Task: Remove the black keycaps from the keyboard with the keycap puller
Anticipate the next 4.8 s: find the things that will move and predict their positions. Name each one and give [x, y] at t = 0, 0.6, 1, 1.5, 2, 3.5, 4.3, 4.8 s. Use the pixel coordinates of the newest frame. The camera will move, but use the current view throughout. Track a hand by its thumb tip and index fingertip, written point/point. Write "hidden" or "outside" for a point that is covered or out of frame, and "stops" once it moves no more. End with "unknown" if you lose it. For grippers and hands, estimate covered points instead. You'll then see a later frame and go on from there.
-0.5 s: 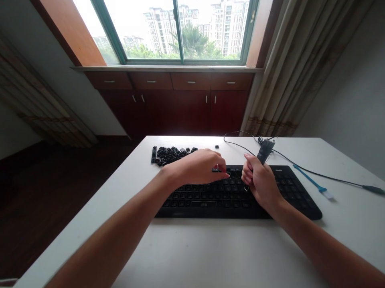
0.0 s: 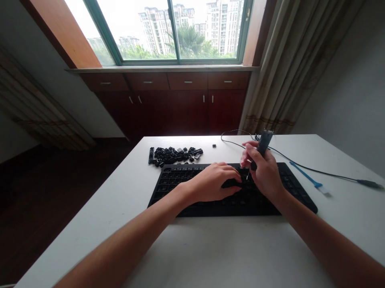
dark keycap puller with wire loop: [259, 152] [272, 155] [266, 159] [264, 159] [261, 157] [255, 162] [261, 167] [263, 166]
left hand: [241, 190]/[243, 185] [242, 189]/[242, 190] [242, 189]/[245, 185] [242, 188]/[246, 186] [241, 189]/[246, 186] [242, 192]/[244, 186] [241, 194]/[246, 172] [243, 195]/[245, 172]
right hand: [248, 146]/[245, 147] [257, 148]/[269, 172] [254, 161]/[266, 173] [251, 158]/[263, 172] [245, 156]/[259, 171] [237, 159]/[250, 179] [246, 159]/[250, 182] [246, 158]/[252, 184]

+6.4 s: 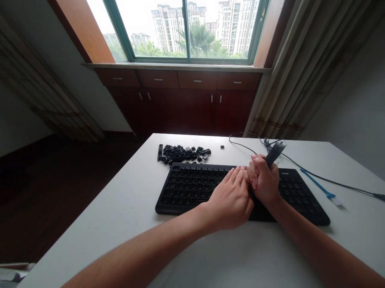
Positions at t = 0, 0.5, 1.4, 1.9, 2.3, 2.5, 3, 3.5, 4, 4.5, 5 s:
dark keycap puller with wire loop: [269, 160] [277, 159] [268, 159] [266, 160] [277, 162] [279, 165] [278, 167] [273, 163] [271, 161] [270, 160] [261, 156]
left hand: [254, 199]/[251, 175] [252, 192]/[251, 187] [191, 149]/[190, 150] [192, 145]/[191, 148] [224, 162]/[225, 161] [246, 189]/[247, 181] stops
right hand: [250, 155]/[259, 173] [262, 152]/[269, 170] [261, 150]/[259, 169] [279, 149]/[257, 164] [275, 146]/[270, 168] [265, 154]/[276, 176] [264, 159]/[275, 179] [258, 157]/[267, 175] [254, 157]/[263, 173] [256, 152]/[263, 169] [246, 154]/[257, 168]

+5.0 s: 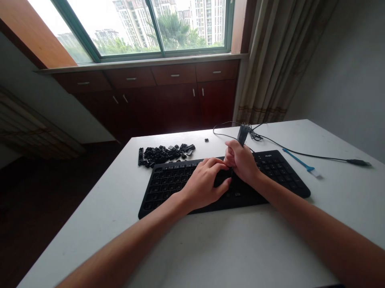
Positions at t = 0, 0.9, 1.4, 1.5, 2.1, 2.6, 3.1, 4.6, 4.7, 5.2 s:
dark keycap puller with wire loop: [240, 143] [233, 151] [240, 147] [239, 147] [248, 147] [254, 150] [248, 147] [248, 151] [247, 149] [273, 136]
black keycap: hidden hidden hidden hidden hidden hidden hidden hidden [264, 149] [300, 120]
left hand: [230, 180]/[231, 171] [233, 178]/[231, 156] [239, 178]/[239, 145] [240, 178]/[240, 146] [239, 179]/[241, 149] [238, 185]/[234, 163] [237, 185]/[234, 163] [235, 178]/[237, 156] [234, 177]/[237, 156] [235, 175]/[235, 159]
right hand: [226, 143]/[237, 156] [220, 149]/[226, 162] [224, 143]/[230, 159] [225, 142]/[232, 161] [232, 141]/[239, 159] [238, 142]/[243, 159] [232, 145]/[241, 157] [234, 141]/[238, 157] [230, 142]/[236, 158] [257, 128]/[263, 145]

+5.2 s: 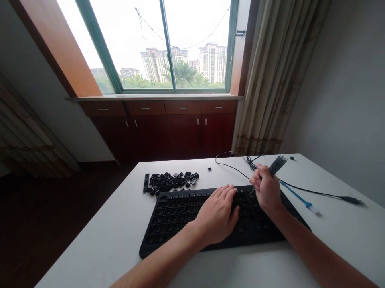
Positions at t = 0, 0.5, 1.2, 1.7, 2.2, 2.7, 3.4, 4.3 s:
dark keycap puller with wire loop: [271, 172] [252, 180] [232, 178] [225, 180] [223, 172] [174, 148] [150, 156] [204, 173]
black keycap: [292, 158] [292, 158] [292, 158] [292, 152] [263, 159] [220, 170] [171, 176] hidden
left hand: [239, 208]/[238, 191] [242, 209]/[241, 193] [230, 190]/[236, 193] [229, 191]/[234, 203] [226, 181]/[233, 191] [172, 160]/[180, 165] [143, 173]/[150, 175] [180, 190]/[194, 187]
right hand: [256, 163]/[263, 179] [239, 173]/[244, 186] [239, 211]/[227, 184] [290, 152]/[291, 145] [293, 165]/[292, 166] [218, 173]/[219, 172] [166, 179]/[164, 181] [204, 173]/[201, 175]

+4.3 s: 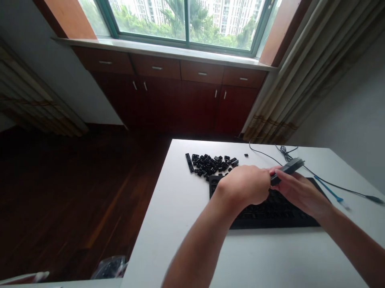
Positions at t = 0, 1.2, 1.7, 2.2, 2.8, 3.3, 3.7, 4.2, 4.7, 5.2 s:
dark keycap puller with wire loop: [283, 172] [319, 178] [319, 182] [317, 184] [309, 185] [305, 184] [308, 181] [300, 177] [304, 178] [311, 185]
left hand: [261, 186]/[266, 181] [288, 204]/[286, 190] [283, 201]/[284, 193] [284, 203]/[285, 194] [284, 203]/[285, 193] [283, 203]/[283, 195] [283, 203]/[285, 195] [282, 204]/[283, 201] [282, 204]/[285, 199] [283, 204]/[284, 197]
right hand: [278, 171]/[270, 171] [310, 170]/[310, 182] [304, 172]/[307, 189] [304, 173]/[304, 189] [296, 175]/[297, 190] [294, 177]/[296, 190] [296, 174]/[298, 188] [289, 171]/[292, 185] [294, 173]/[296, 185] [299, 178]/[300, 190]

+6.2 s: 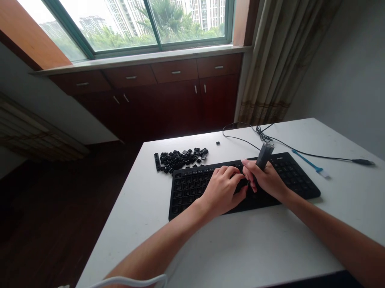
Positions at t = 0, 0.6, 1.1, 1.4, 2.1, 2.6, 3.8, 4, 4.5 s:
dark keycap puller with wire loop: [261, 161] [261, 162] [263, 165] [274, 160] [263, 161] [260, 162] [275, 158] [273, 159] [272, 160]
black keycap: hidden hidden hidden hidden hidden hidden [240, 175] [240, 176] [208, 166]
left hand: [246, 188]/[246, 180] [252, 200]/[253, 177] [258, 189]/[253, 164] [250, 181]/[247, 165] [253, 190]/[254, 162] [253, 189]/[257, 163] [245, 185]/[242, 173] [242, 185]/[243, 177] [217, 169]/[215, 168]
right hand: [245, 160]/[253, 179] [241, 161]/[253, 184] [242, 164]/[252, 180] [248, 163]/[250, 171] [245, 161]/[256, 178] [243, 161]/[253, 180] [255, 153]/[266, 170] [252, 155]/[264, 173] [250, 156]/[261, 174]

